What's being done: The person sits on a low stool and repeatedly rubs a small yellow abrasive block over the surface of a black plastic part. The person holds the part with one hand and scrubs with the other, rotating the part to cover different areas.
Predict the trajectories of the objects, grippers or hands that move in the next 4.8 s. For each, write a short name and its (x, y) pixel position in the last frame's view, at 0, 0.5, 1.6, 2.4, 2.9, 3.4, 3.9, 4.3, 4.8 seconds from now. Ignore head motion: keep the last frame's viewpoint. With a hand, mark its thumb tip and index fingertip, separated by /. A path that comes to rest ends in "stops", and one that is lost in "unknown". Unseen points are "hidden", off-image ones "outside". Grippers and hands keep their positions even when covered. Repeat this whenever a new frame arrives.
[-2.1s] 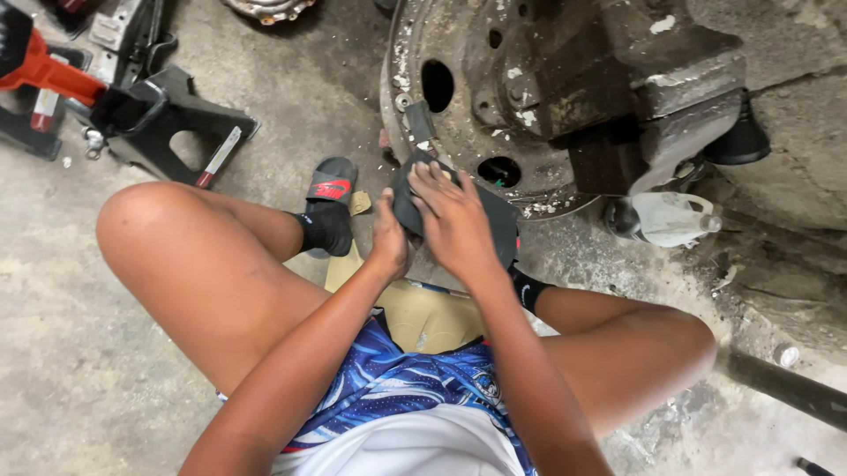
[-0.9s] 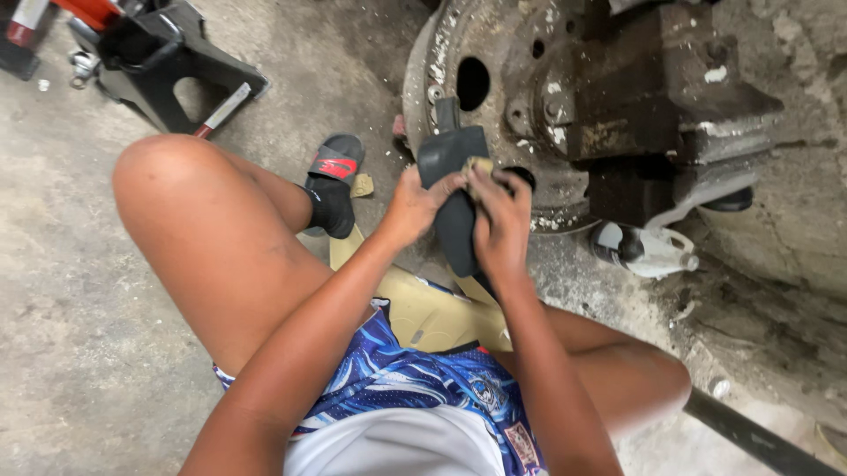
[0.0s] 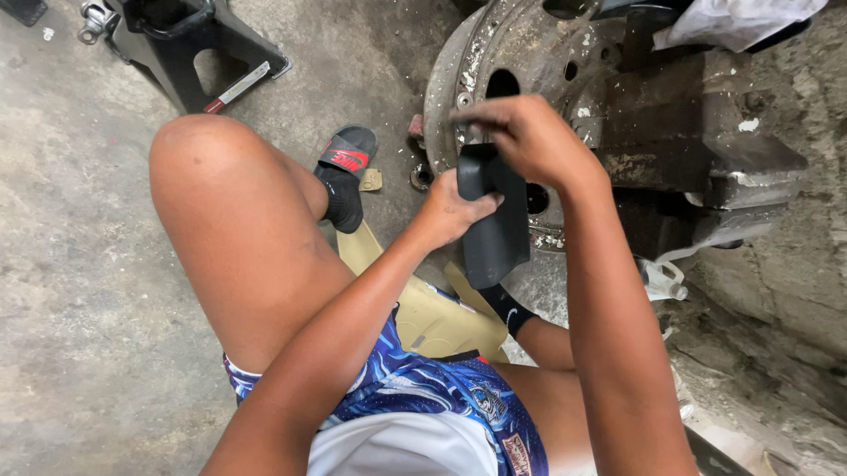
black plastic part: (494, 216) (493, 216) (484, 213) (474, 207) stops
small yellow abrasive block: hidden hidden (499, 165) (501, 196) (569, 97) (516, 148) (519, 147) (500, 188) (499, 224)
left hand: (499, 199)/(495, 185) (495, 197)/(490, 182) (495, 194)/(494, 179) (485, 184)/(485, 171) (487, 186)/(488, 170) (485, 184)/(486, 171) (488, 183)/(486, 167) (483, 181)/(485, 172) (484, 186)/(484, 176)
right hand: (480, 132)/(460, 115) (493, 145)/(462, 136) (521, 214)/(500, 178) (503, 230)/(499, 204) (568, 124)/(566, 110) (509, 165)/(535, 138) (503, 160)/(522, 134) (496, 221)/(498, 191) (499, 246)/(503, 231)

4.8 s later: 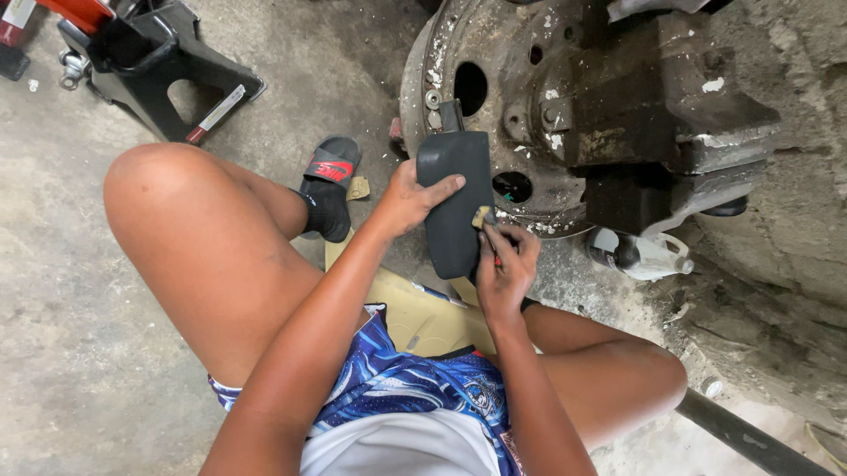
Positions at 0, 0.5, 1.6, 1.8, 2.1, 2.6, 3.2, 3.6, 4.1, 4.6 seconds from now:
small yellow abrasive block: (482, 217) (474, 122) (471, 163) (476, 223) (471, 194) (482, 191) (483, 130) (479, 204) (460, 176) (458, 247)
left hand: (460, 180)/(461, 170) (462, 179)/(459, 165) (457, 180)/(456, 167) (454, 181)/(452, 172) (455, 183)/(451, 161) (456, 166)/(454, 154) (466, 170)/(460, 150) (455, 160)/(454, 154) (437, 145)/(443, 154) (431, 146)/(445, 167)
right hand: (484, 238)/(486, 223) (477, 149)/(476, 123) (480, 195)/(473, 165) (482, 251)/(478, 224) (474, 219)/(473, 193) (483, 222)/(483, 193) (487, 158)/(485, 132) (487, 240)/(480, 207) (468, 207)/(461, 177) (469, 276)/(459, 248)

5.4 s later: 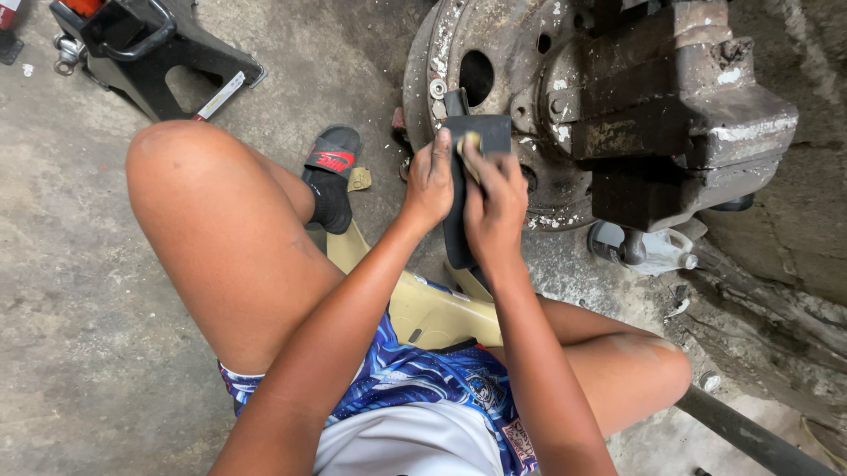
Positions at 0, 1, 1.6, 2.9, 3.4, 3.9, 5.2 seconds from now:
small yellow abrasive block: (468, 144) (504, 125) (488, 133) (490, 130) (492, 129) (478, 151) (502, 123)
left hand: (441, 131)/(457, 149) (453, 132)/(467, 140) (455, 132)/(469, 135) (454, 133)/(468, 139) (455, 132)/(466, 144) (455, 131)/(468, 141) (451, 132)/(462, 148)
right hand: (476, 179)/(471, 147) (500, 150)/(500, 125) (495, 156)/(491, 131) (492, 153)/(491, 128) (490, 162)/(487, 137) (484, 173)/(479, 151) (502, 147)/(496, 124)

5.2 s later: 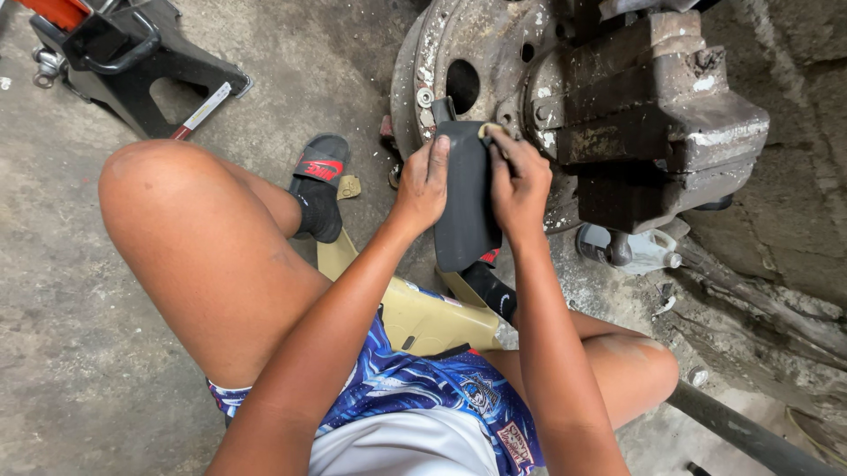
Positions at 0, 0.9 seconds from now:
small yellow abrasive block: (490, 131) (471, 155)
right hand: (490, 154)/(484, 132) (470, 183)/(469, 159)

